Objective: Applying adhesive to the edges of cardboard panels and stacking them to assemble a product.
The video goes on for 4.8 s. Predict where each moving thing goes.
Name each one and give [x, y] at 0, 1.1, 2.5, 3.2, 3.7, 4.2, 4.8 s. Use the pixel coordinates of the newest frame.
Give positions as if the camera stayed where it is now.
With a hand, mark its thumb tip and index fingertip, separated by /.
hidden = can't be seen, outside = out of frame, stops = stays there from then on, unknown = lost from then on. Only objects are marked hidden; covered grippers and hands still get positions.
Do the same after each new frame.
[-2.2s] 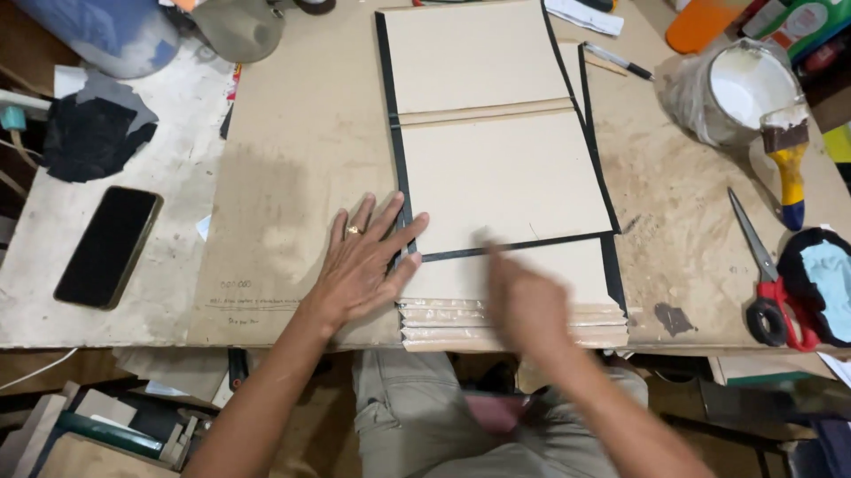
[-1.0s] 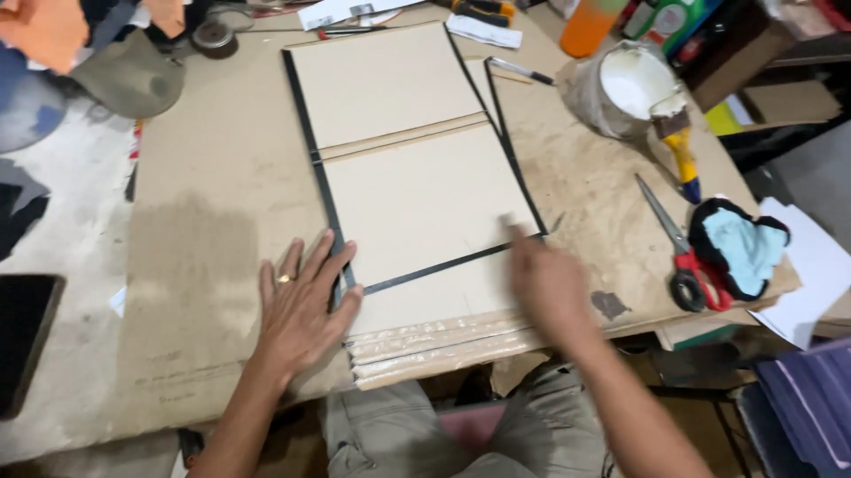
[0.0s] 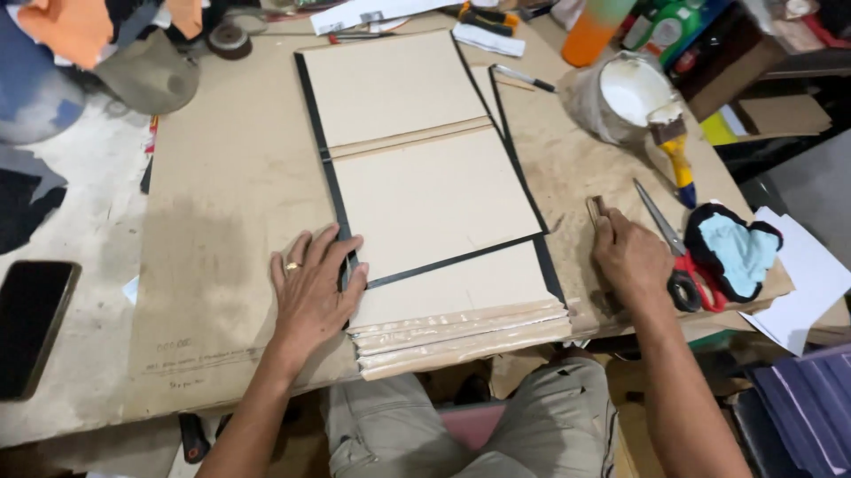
black-edged cardboard cover panel: [415, 149] [307, 233] [119, 292] stops
black-edged cardboard cover panel: hidden [456, 206] [440, 193] [433, 183] [434, 182] [443, 174] [447, 171]
flat brown wooden folding stick: [597, 212] [614, 231] stops
left hand: [359, 270]/[361, 245] [174, 362]/[136, 327] [359, 284]/[346, 267] [347, 281]/[325, 256] [352, 283]/[326, 255] [359, 268]/[343, 241] [378, 318]/[379, 313]
right hand: [596, 223]/[602, 219] [420, 372]/[413, 361] [564, 260]/[564, 252] [554, 287]/[543, 285] [559, 295]/[547, 297] [549, 228]/[548, 206] [538, 232]/[556, 202]

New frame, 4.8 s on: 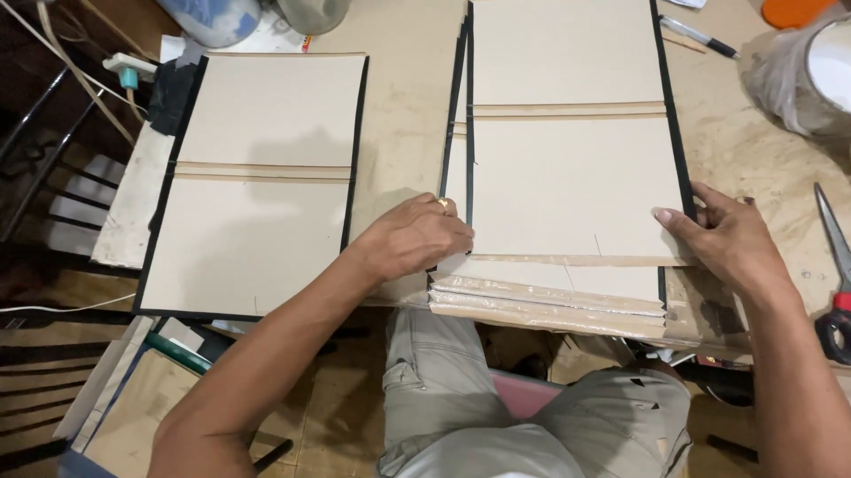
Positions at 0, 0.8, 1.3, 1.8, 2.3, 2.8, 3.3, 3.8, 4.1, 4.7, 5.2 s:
black-edged cardboard cover panel: [572, 119] [580, 118] [586, 125] [593, 237] [640, 109] [556, 110] [548, 110] [551, 108] [546, 109] [548, 94] [542, 101]
flat brown wooden folding stick: [763, 227] [763, 227] [763, 227] [763, 227] [760, 222] [758, 219] [676, 269] [661, 211] [628, 230] [586, 239] [580, 224]
left hand: [461, 253]/[463, 251] [467, 253]/[472, 261] [485, 205]/[481, 189] [443, 248]/[447, 214] [426, 127]/[438, 124] [525, 253]/[507, 186] [599, 247]/[597, 204] [601, 240]/[593, 200] [578, 233]/[578, 197] [553, 226]/[558, 188] [529, 230]/[536, 193]
right hand: [659, 211]/[693, 183] [673, 200]/[696, 186] [661, 234]/[675, 229] [709, 276]/[713, 281] [711, 182]/[717, 185] [719, 226]/[739, 204] [670, 291]/[672, 260] [656, 234]/[658, 225] [632, 247]/[629, 235] [593, 259]/[588, 240] [587, 243]/[582, 222]

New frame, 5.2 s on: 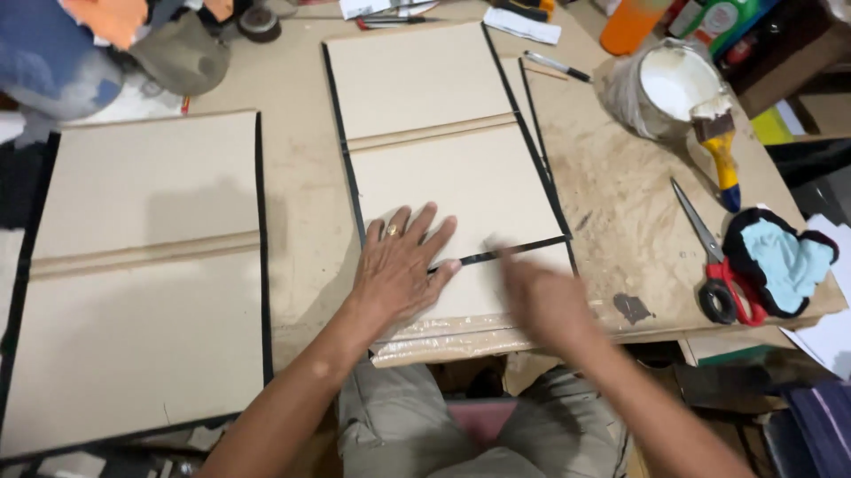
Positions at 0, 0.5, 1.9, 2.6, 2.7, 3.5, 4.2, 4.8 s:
black-edged cardboard cover panel: [439, 143] [442, 146] [435, 137] [438, 141] [441, 140] [442, 142] [435, 137] [223, 276]
flat brown wooden folding stick: [497, 248] [505, 233] [413, 262] [398, 287] [425, 261] [391, 272] [527, 251] [623, 235]
left hand: [453, 265]/[452, 226] [434, 278]/[437, 234] [376, 285]/[388, 244] [375, 289]/[378, 237] [377, 288]/[379, 238] [379, 287]/[379, 238] [362, 274]/[353, 245] [30, 454]/[8, 429]
right hand: [507, 267]/[499, 247] [497, 263]/[494, 245] [428, 297]/[421, 267] [414, 310]/[409, 297] [439, 290]/[434, 263] [411, 295]/[406, 273] [563, 227]/[562, 219] [347, 409]/[353, 376]

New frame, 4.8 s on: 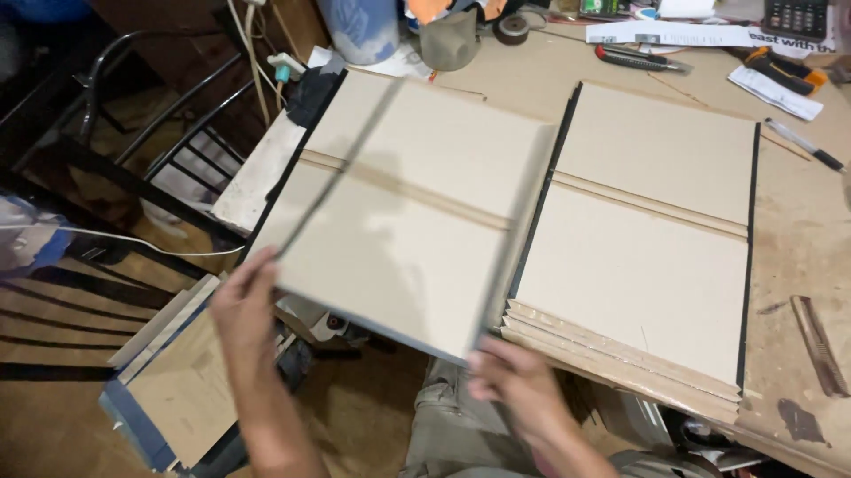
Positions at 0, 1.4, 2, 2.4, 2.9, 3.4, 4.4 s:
black-edged cardboard cover panel: [419, 212] [371, 186] stops
black-edged cardboard cover panel: [645, 219] [662, 205] [659, 200] [673, 208] [695, 205] [697, 208] [686, 311]
left hand: [277, 270]/[272, 248] [534, 259]/[514, 224] [527, 255]/[507, 223] [532, 248]/[520, 218] [537, 298]/[557, 300] [533, 302]/[550, 314] [521, 300]/[509, 292]
right hand: [474, 360]/[480, 340] [731, 354]/[728, 336] [708, 389]/[704, 384] [771, 325]/[769, 314] [764, 314]/[806, 289] [764, 312]/[809, 293] [762, 366]/[765, 375]

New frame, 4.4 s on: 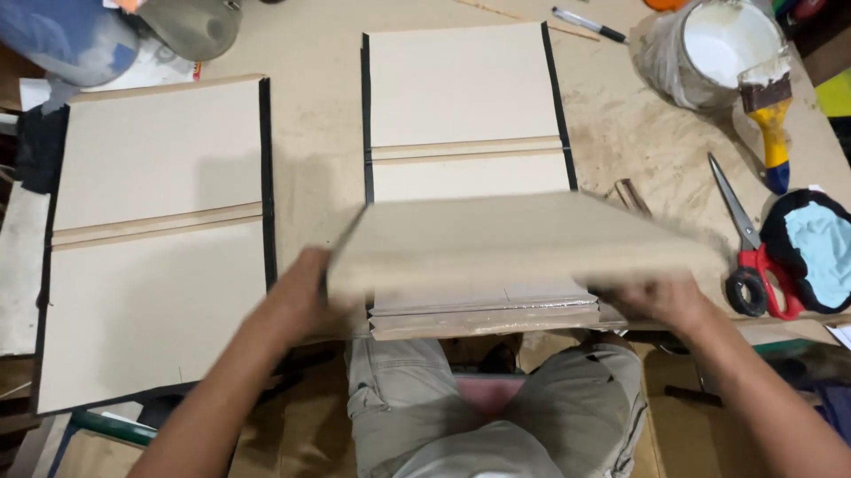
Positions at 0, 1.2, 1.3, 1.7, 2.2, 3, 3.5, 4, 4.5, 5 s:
black-edged cardboard cover panel: [512, 239] [449, 128] [449, 128] [449, 125] [450, 125] [448, 121] [453, 119] [447, 120] stops
flat brown wooden folding stick: [633, 199] [642, 214] [615, 231] [558, 225] [547, 237] [510, 237] [541, 201] [456, 262] [506, 221] [406, 268]
left hand: [369, 290]/[359, 284] [511, 269]/[513, 213] [515, 256]/[517, 213] [518, 243]/[518, 213] [508, 237]/[519, 211] [476, 244]/[486, 212] [459, 244]/[462, 208] [428, 253]/[438, 217] [410, 272]/[407, 222] [383, 258]/[398, 222]
right hand: [594, 257]/[601, 261] [630, 237]/[639, 214] [612, 258]/[615, 237] [563, 247]/[570, 242] [554, 259]/[556, 254] [527, 273]/[524, 263] [530, 233]/[531, 228] [482, 288]/[480, 272] [497, 254]/[495, 234] [433, 289]/[427, 265]

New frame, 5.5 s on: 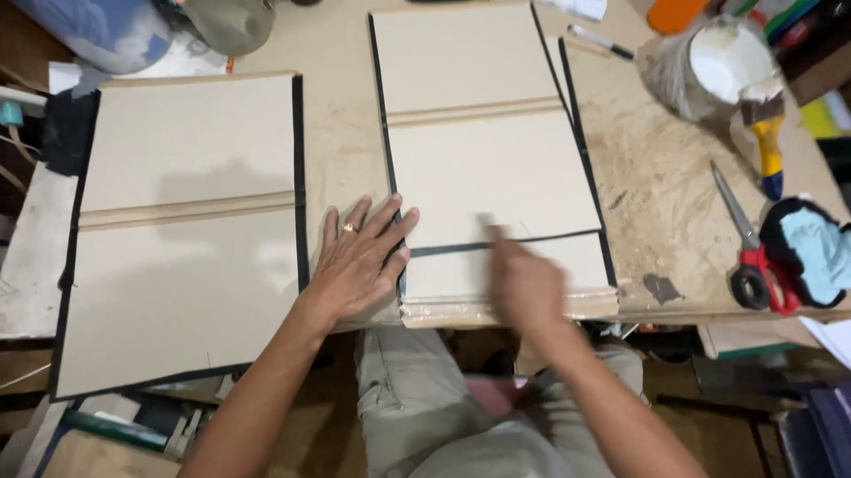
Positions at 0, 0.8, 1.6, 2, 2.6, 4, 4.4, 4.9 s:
black-edged cardboard cover panel: [481, 126] [485, 122] [487, 122] [484, 127] [506, 148] [394, 228] [181, 244] [185, 244]
flat brown wooden folding stick: [489, 228] [470, 236] [410, 258] [648, 216] [672, 238] stops
left hand: [404, 253]/[418, 216] [413, 252]/[411, 210] [407, 258]/[412, 212] [400, 247]/[407, 212] [395, 266]/[393, 221] [238, 276]/[217, 248] [74, 398]/[17, 419] [395, 256]/[378, 224]
right hand: [497, 261]/[493, 229] [481, 267]/[477, 242] [426, 286]/[422, 254] [653, 222]/[662, 212] [659, 236]/[652, 222] [514, 309]/[483, 283] [450, 301]/[440, 275] [608, 261]/[610, 248]

